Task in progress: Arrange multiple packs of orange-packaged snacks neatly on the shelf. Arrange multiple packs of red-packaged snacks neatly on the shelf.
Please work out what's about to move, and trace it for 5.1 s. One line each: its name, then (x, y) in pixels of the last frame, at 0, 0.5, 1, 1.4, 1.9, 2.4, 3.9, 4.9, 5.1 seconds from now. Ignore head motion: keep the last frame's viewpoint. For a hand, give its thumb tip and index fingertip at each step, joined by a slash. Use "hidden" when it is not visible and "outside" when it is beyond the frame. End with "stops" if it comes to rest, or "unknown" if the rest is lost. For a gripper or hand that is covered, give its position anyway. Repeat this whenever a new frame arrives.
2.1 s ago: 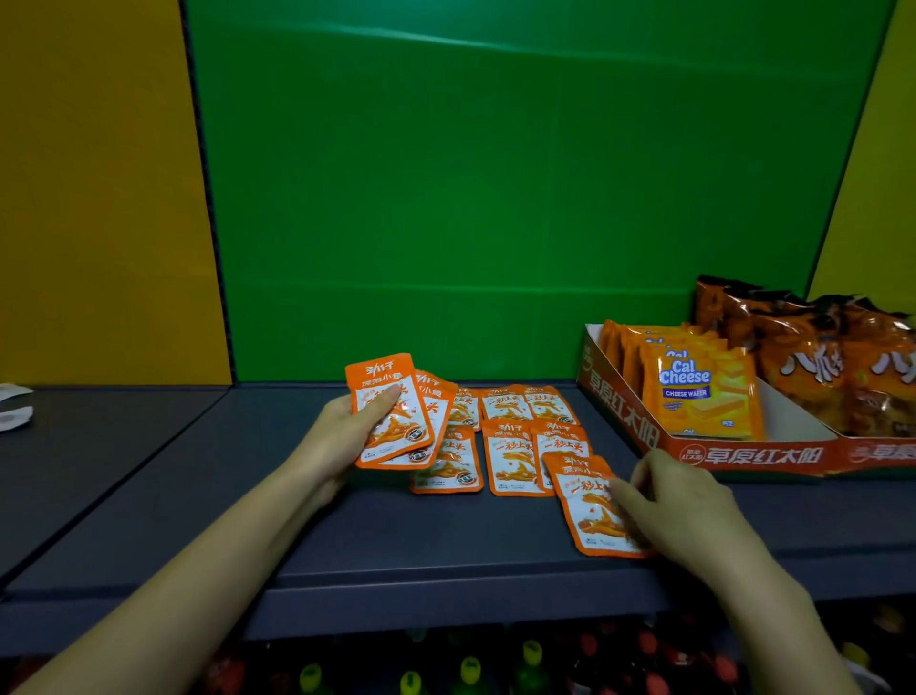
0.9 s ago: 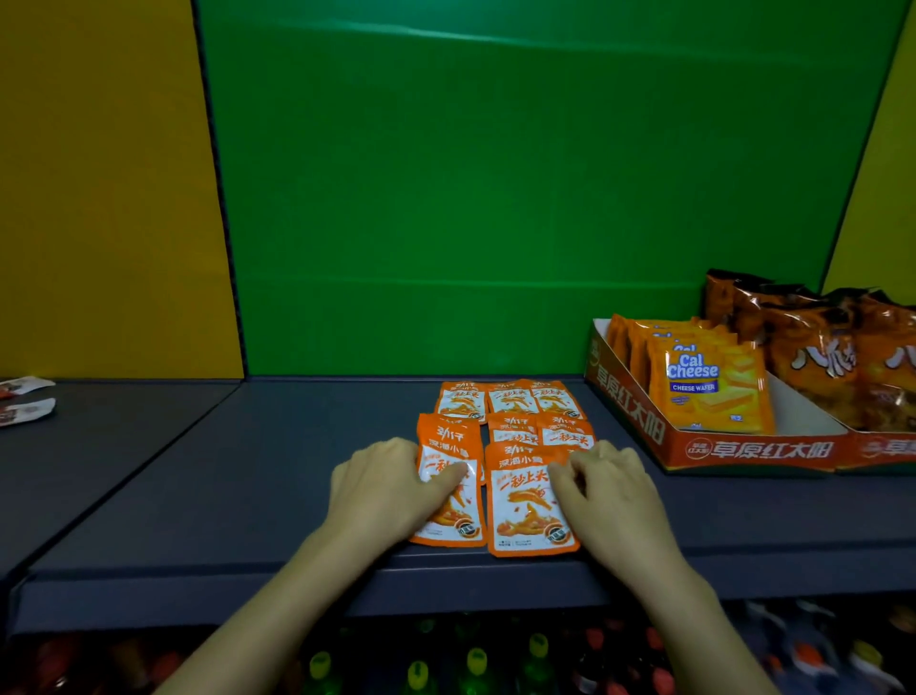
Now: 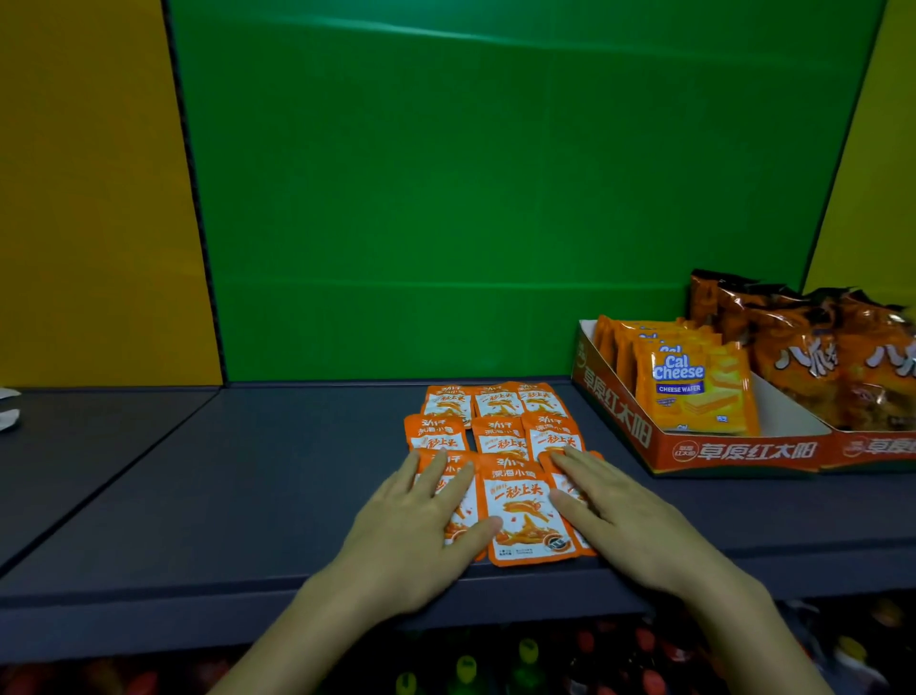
red and white snack packet: outside outside outside outside outside outside (3, 424) (189, 406) (310, 415)
red and white snack packet: hidden hidden outside outside outside outside hidden outside (34, 394)
left hand: (495, 512)/(472, 442) (488, 479)/(459, 409) (34, 529)/(41, 543) outside outside outside outside outside (31, 374)/(68, 371)
right hand: (548, 487)/(546, 439) (554, 449)/(544, 411) (132, 501)/(135, 459) outside outside outside outside (134, 390)/(157, 388) (270, 404)/(290, 402)

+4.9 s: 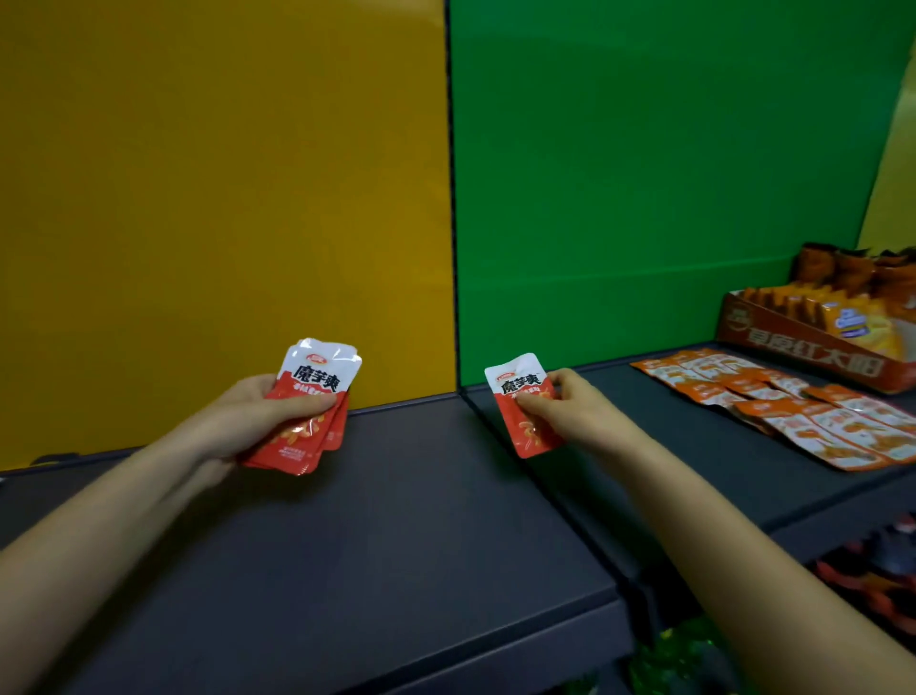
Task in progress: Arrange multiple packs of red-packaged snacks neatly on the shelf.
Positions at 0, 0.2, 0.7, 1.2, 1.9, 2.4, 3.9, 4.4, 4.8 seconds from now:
red and white snack packet: (524, 406) (592, 401) (578, 401) (560, 391) hidden hidden hidden (557, 395) (568, 391)
red and white snack packet: (302, 411) (437, 408) (549, 376) (549, 395) (589, 388) (572, 404) (565, 399) stops
red and white snack packet: (335, 416) (476, 408) (592, 373) (589, 388) (549, 391) (551, 394) (590, 433) (600, 450) (595, 448)
red and white snack packet: hidden hidden hidden hidden hidden (513, 370) (547, 404) stops
left hand: (340, 397)/(337, 393) (501, 385)/(471, 384) (590, 359)/(586, 359) (588, 373)/(579, 374) (554, 374)/(554, 370) (557, 376)/(555, 373) (592, 413)/(578, 411) (596, 426)/(573, 426) (562, 408)/(536, 410)
right hand: (512, 395)/(526, 390) (601, 390)/(613, 387) (632, 382)/(637, 378) (619, 351)/(616, 356) (601, 355)/(610, 363) (593, 366)/(597, 372) (630, 338)/(620, 348) (657, 363)/(645, 368) (617, 390)/(602, 391)

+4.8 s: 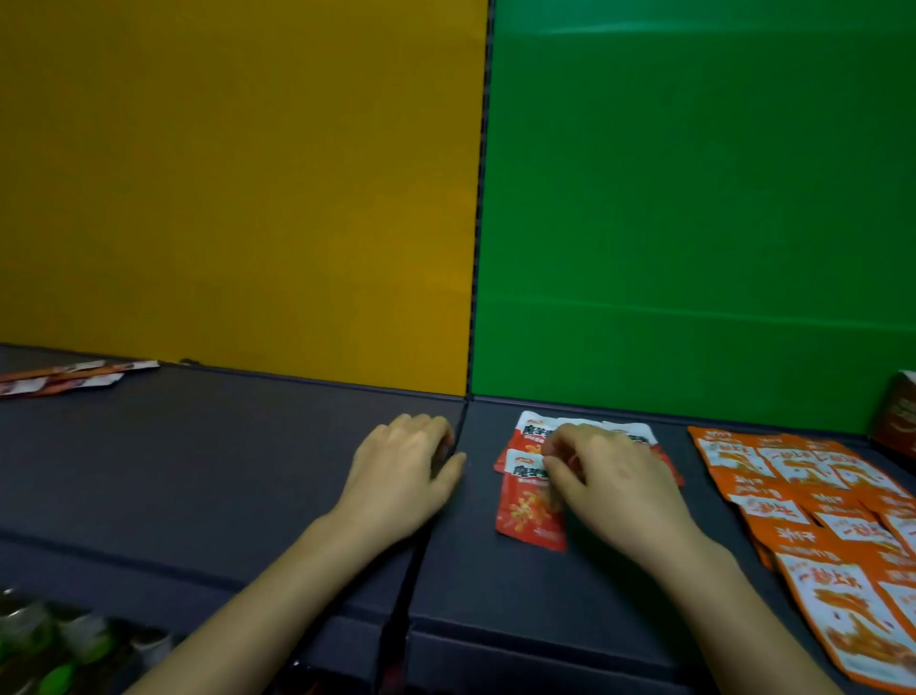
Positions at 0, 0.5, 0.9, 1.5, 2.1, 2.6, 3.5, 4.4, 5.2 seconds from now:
red and white snack packet: hidden outside outside outside outside outside outside (0, 369) (40, 377)
red and white snack packet: (17, 387) (17, 387) (17, 387) (17, 387) (17, 387) (16, 395) (13, 409) hidden hidden
red and white snack packet: (107, 370) (107, 370) (107, 370) (107, 370) (107, 373) (96, 354) (100, 387) (93, 387) (93, 398)
left hand: (469, 435)/(452, 429) (54, 464)/(62, 450) outside outside outside outside outside/(7, 365) (11, 379)/(33, 372) (53, 384)/(74, 374)
right hand: (544, 438)/(540, 435) (171, 453)/(186, 438) outside/(7, 430) (90, 362)/(117, 385) (111, 353)/(154, 370) (129, 331)/(112, 341) (128, 358)/(119, 370) (126, 357)/(113, 370) (124, 373)/(94, 382)

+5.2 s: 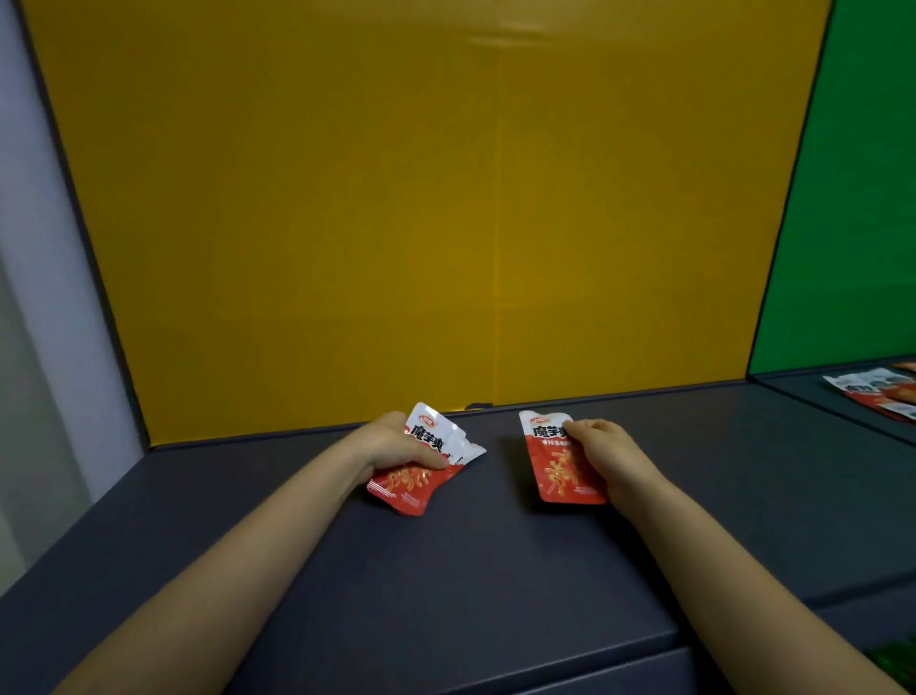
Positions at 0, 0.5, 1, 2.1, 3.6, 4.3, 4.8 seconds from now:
red and white snack packet: (417, 460) (459, 448) (822, 444) outside outside outside outside
red and white snack packet: (561, 459) (638, 473) outside outside outside stops
red and white snack packet: (457, 460) (496, 440) (826, 434) (884, 385) hidden hidden hidden
left hand: (449, 463)/(441, 447) (495, 454)/(482, 421) (857, 433)/(825, 410) (915, 381)/(902, 383) outside outside outside
right hand: (563, 424)/(565, 439) (614, 448)/(612, 441) outside outside outside outside outside

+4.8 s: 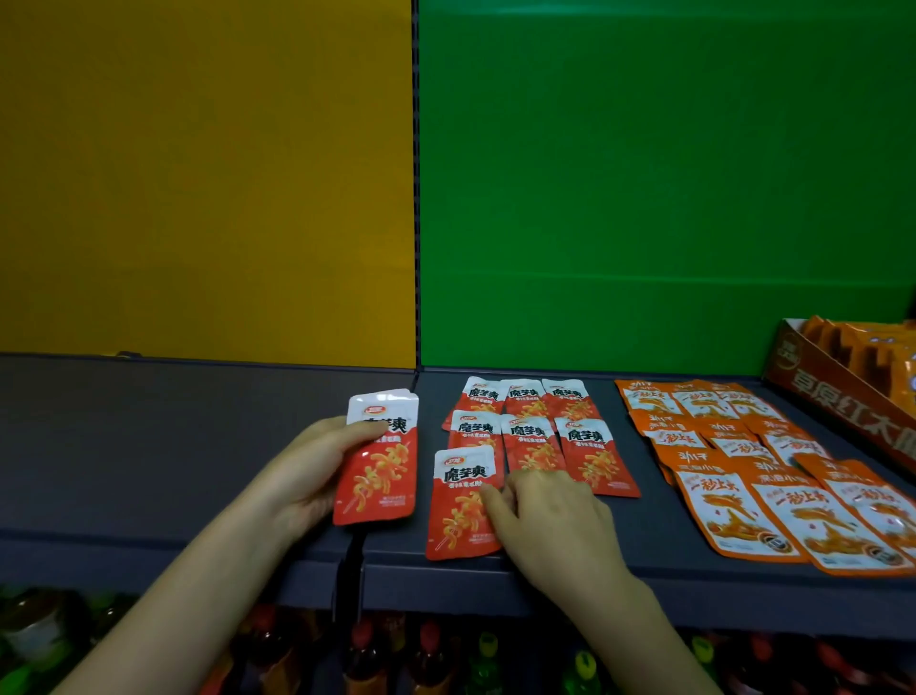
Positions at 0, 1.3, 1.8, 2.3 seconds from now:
red and white snack packet: (378, 459) (607, 507) (608, 513) (611, 518)
red and white snack packet: hidden (538, 504) (549, 519) (536, 518)
left hand: (395, 427)/(402, 434) (533, 436)/(519, 413) (534, 450)/(513, 422) (471, 393)/(477, 377)
right hand: (480, 464)/(504, 504) (628, 452)/(638, 484) (626, 457)/(639, 479) (588, 395)/(578, 386)

